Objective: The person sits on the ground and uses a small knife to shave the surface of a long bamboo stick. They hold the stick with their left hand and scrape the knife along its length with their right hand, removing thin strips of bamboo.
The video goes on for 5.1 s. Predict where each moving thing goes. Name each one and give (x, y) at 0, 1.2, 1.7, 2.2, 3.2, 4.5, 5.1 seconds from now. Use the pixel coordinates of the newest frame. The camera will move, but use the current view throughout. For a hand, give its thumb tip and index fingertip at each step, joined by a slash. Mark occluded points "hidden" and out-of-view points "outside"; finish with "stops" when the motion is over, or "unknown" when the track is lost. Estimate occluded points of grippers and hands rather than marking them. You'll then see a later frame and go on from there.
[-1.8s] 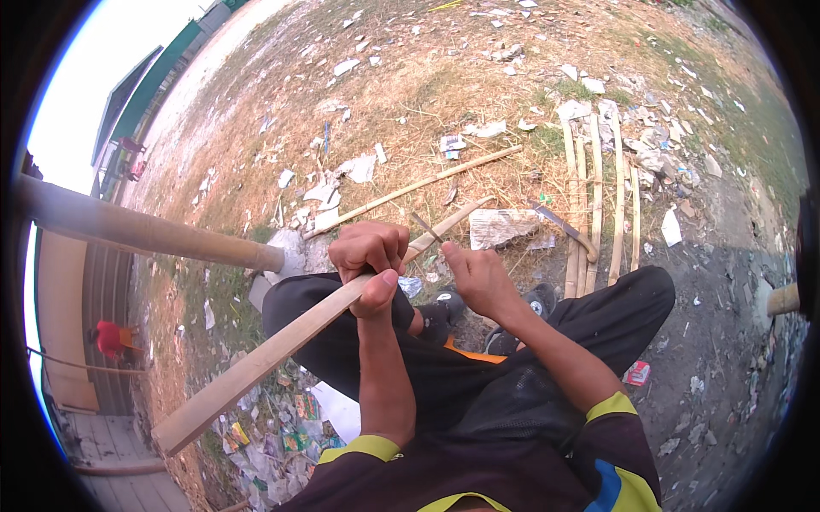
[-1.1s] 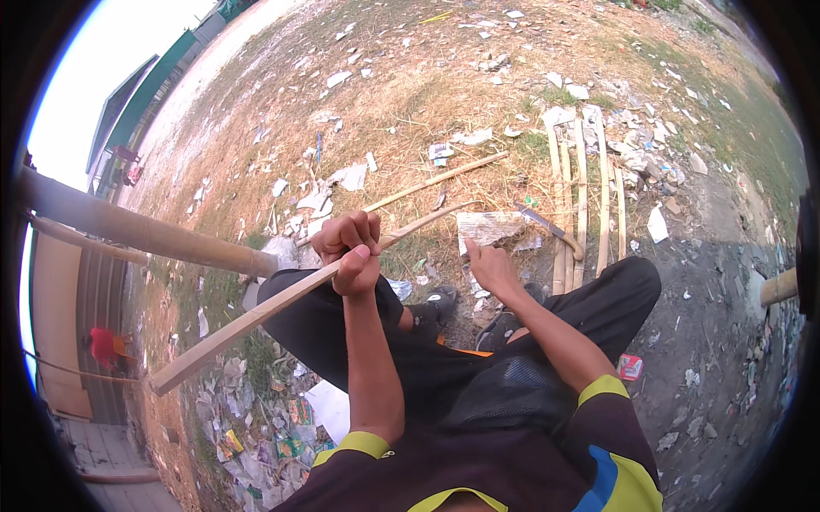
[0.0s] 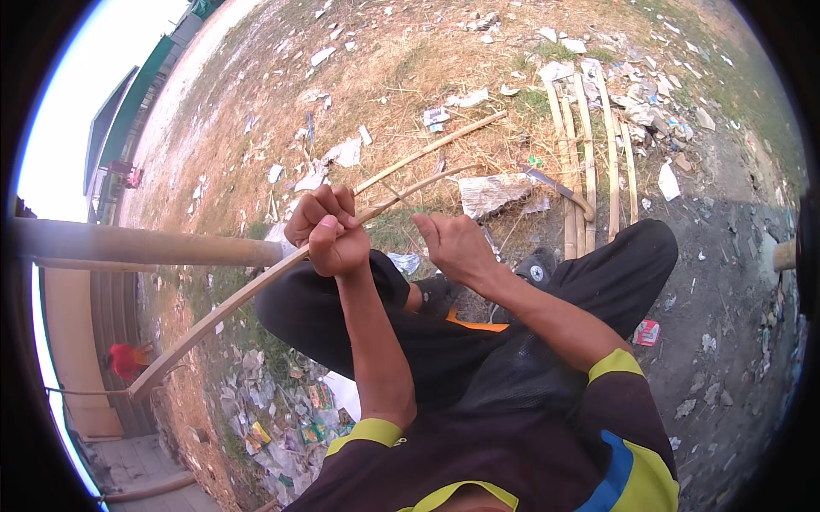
long flat bamboo stick: (301, 253) (307, 267) (309, 264) (309, 264) (311, 259) (319, 259) (317, 262)
small green-handled knife: (411, 211) (440, 193) (449, 196) (454, 187) (485, 175) (422, 222) (429, 216)
left hand: (333, 225)/(331, 237) (337, 232)/(334, 243) (341, 232)/(335, 240) (338, 232)/(332, 240) (337, 230)/(334, 239) (347, 222)/(348, 237) (345, 232)/(343, 242)
right hand: (423, 220)/(439, 238) (452, 195)/(461, 221) (457, 196)/(466, 218) (459, 191)/(468, 216) (484, 182)/(490, 199) (429, 223)/(439, 244) (430, 223)/(441, 243)

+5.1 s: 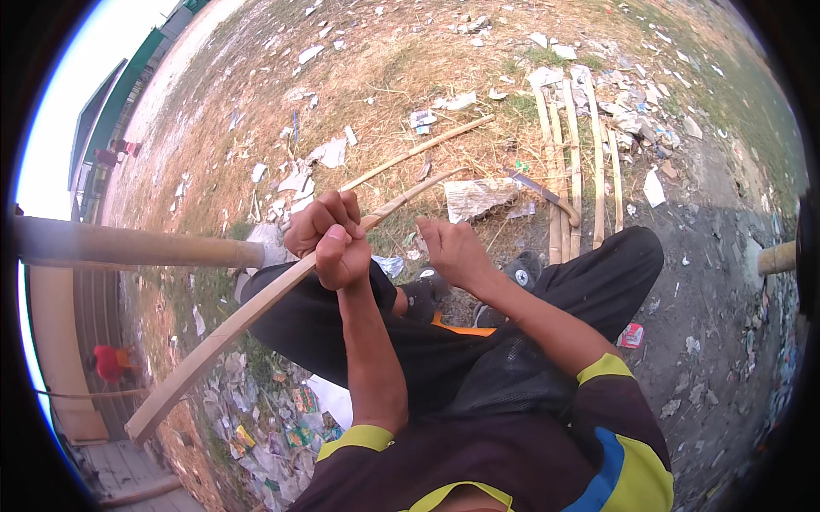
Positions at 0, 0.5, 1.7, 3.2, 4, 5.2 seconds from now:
small green-handled knife: (418, 218) (417, 206) (400, 214) (443, 230) (404, 219) (442, 188)
left hand: (336, 234)/(333, 244) (331, 232)/(330, 243) (331, 231)/(328, 242) (347, 228)/(341, 241) (326, 219)/(330, 236) (327, 221)/(331, 238)
right hand: (419, 224)/(429, 245) (425, 208)/(434, 226) (416, 214)/(432, 242) (446, 235)/(451, 255) (414, 222)/(420, 237) (441, 195)/(451, 217)

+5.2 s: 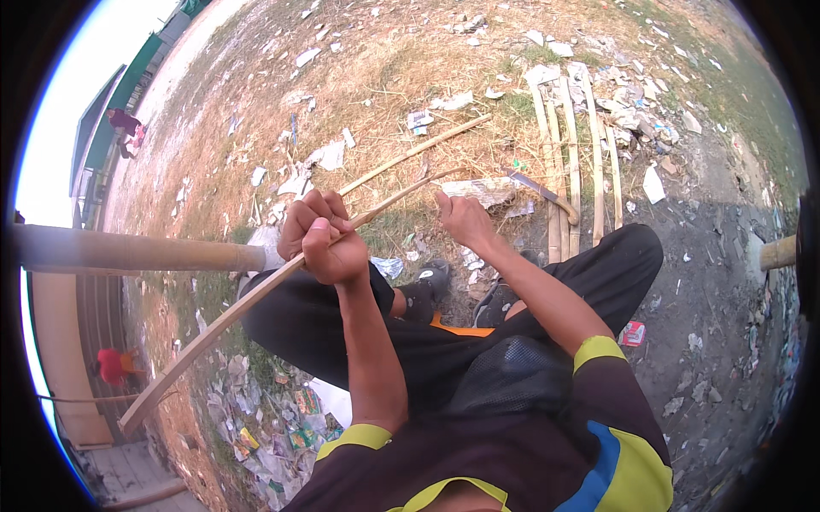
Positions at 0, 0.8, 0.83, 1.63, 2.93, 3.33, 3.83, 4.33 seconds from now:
long flat bamboo stick: (296, 262) (312, 272) (314, 272) (309, 274) (303, 274) (313, 272) (316, 262) (292, 256)
small green-handled knife: (438, 189) (416, 210) (414, 216) (427, 213) (444, 181) (411, 224) (421, 209) (416, 203)
left hand: (320, 226)/(324, 243) (344, 253)/(336, 250) (346, 253)/(338, 249) (345, 248)/(338, 249) (334, 243)/(333, 249) (345, 227)/(345, 241) (349, 218)/(347, 234) (319, 222)/(322, 233)
right hand: (437, 197)/(447, 218) (425, 215)/(439, 240) (424, 219)/(437, 242) (432, 215)/(440, 237) (453, 188)/(459, 223) (416, 230)/(427, 248) (427, 214)/(437, 239) (412, 211)/(425, 234)

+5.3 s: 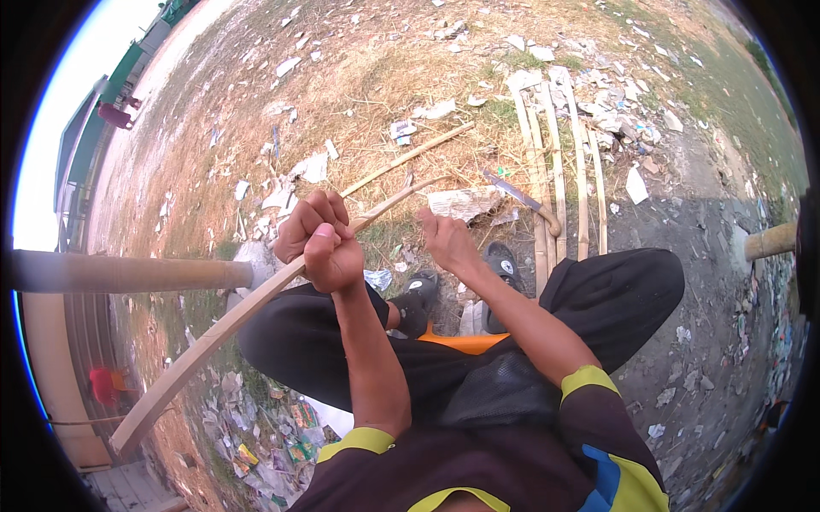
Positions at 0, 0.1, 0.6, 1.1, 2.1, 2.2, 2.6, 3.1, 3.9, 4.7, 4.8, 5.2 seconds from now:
long flat bamboo stick: (295, 266) (290, 273) (288, 283) (277, 291) (280, 291) (285, 288) (282, 288) (285, 284) (271, 280) (263, 279) (267, 277) (254, 276)
small green-handled knife: (423, 207) (415, 208) (421, 203) (410, 213) (440, 192) (426, 198) (434, 227) (399, 229) (397, 226) (414, 206) (401, 209) (392, 199)
left hand: (323, 231)/(323, 246) (320, 234)/(320, 249) (309, 247)/(313, 259) (297, 253)/(302, 268) (302, 251)/(308, 265) (306, 249)/(311, 261) (300, 250)/(305, 265) (309, 254)/(311, 263) (292, 244)/(296, 256) (285, 242)/(288, 254) (286, 241)/(291, 253) (271, 234)/(277, 247)
right hand: (420, 213)/(430, 237) (416, 211)/(424, 235) (418, 209)/(426, 230) (417, 214)/(425, 236) (449, 211)/(454, 195) (440, 218)/(434, 193) (445, 244)/(445, 230) (404, 229)/(414, 247) (401, 223)/(410, 244) (417, 205)/(429, 228) (408, 210)/(417, 233) (396, 197)/(409, 220)

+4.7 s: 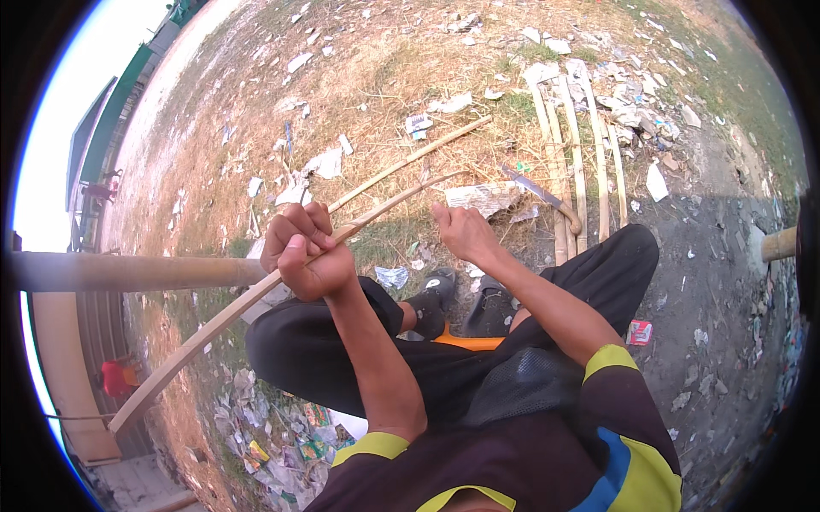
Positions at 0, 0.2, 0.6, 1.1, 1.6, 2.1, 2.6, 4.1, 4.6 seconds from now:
long flat bamboo stick: (272, 280) (276, 278) (263, 277) (262, 269) (271, 273) (275, 278) (301, 289) (293, 282) (287, 291)
small green-handled knife: (433, 202) (420, 205) (410, 194) (418, 197) (447, 193) (448, 186) (411, 208) (418, 229) (409, 238)
left hand: (295, 241)/(299, 254) (296, 240)/(302, 253) (280, 232)/(287, 246) (282, 230)/(289, 243) (291, 227)/(297, 242) (302, 241)/(307, 254) (333, 251)/(333, 261) (318, 249)/(322, 258) (312, 253)/(315, 265)
right hand: (437, 201)/(449, 225) (427, 206)/(436, 230) (414, 193)/(428, 216) (421, 202)/(437, 223) (446, 196)/(456, 215) (467, 199)/(478, 213) (427, 208)/(437, 224) (418, 234)/(427, 249) (423, 236)/(431, 247)

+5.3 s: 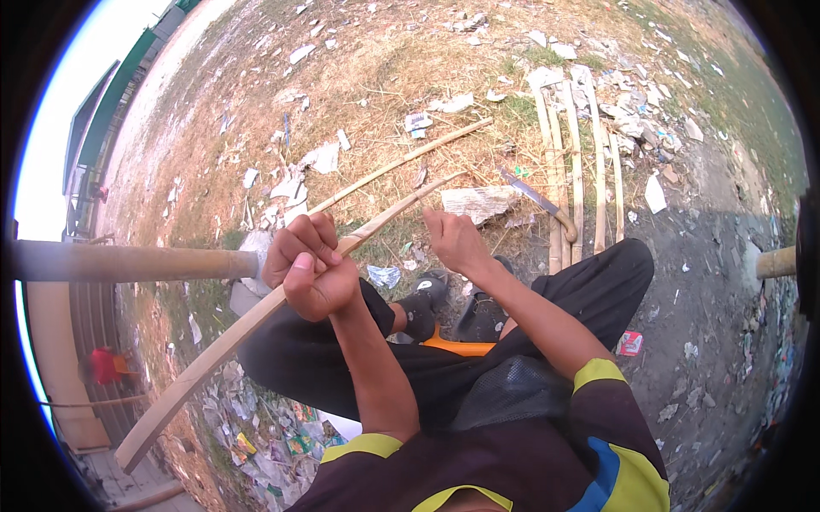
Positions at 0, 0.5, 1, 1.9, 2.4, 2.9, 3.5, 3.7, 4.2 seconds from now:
long flat bamboo stick: (275, 298) (275, 300) (268, 299) (276, 300) (292, 291) (281, 290) (278, 293) (277, 289) (263, 283)
small green-handled knife: (427, 209) (431, 205) (435, 198) (389, 245) (428, 214) (414, 215) (431, 203) (439, 194) (435, 190)
left hand: (306, 261)/(309, 269) (300, 260)/(302, 270) (292, 262)/(296, 272) (311, 270)/(314, 273) (319, 255)/(322, 264) (309, 249)/(313, 262) (305, 249)/(309, 262) (302, 245)/(306, 259) (282, 241)/(288, 256)
right hand: (428, 212)/(438, 231) (432, 203)/(439, 222) (437, 204)/(448, 223) (401, 249)/(420, 266) (424, 225)/(431, 242) (425, 216)/(432, 241) (439, 204)/(444, 229) (441, 200)/(448, 223) (436, 194)/(444, 218)

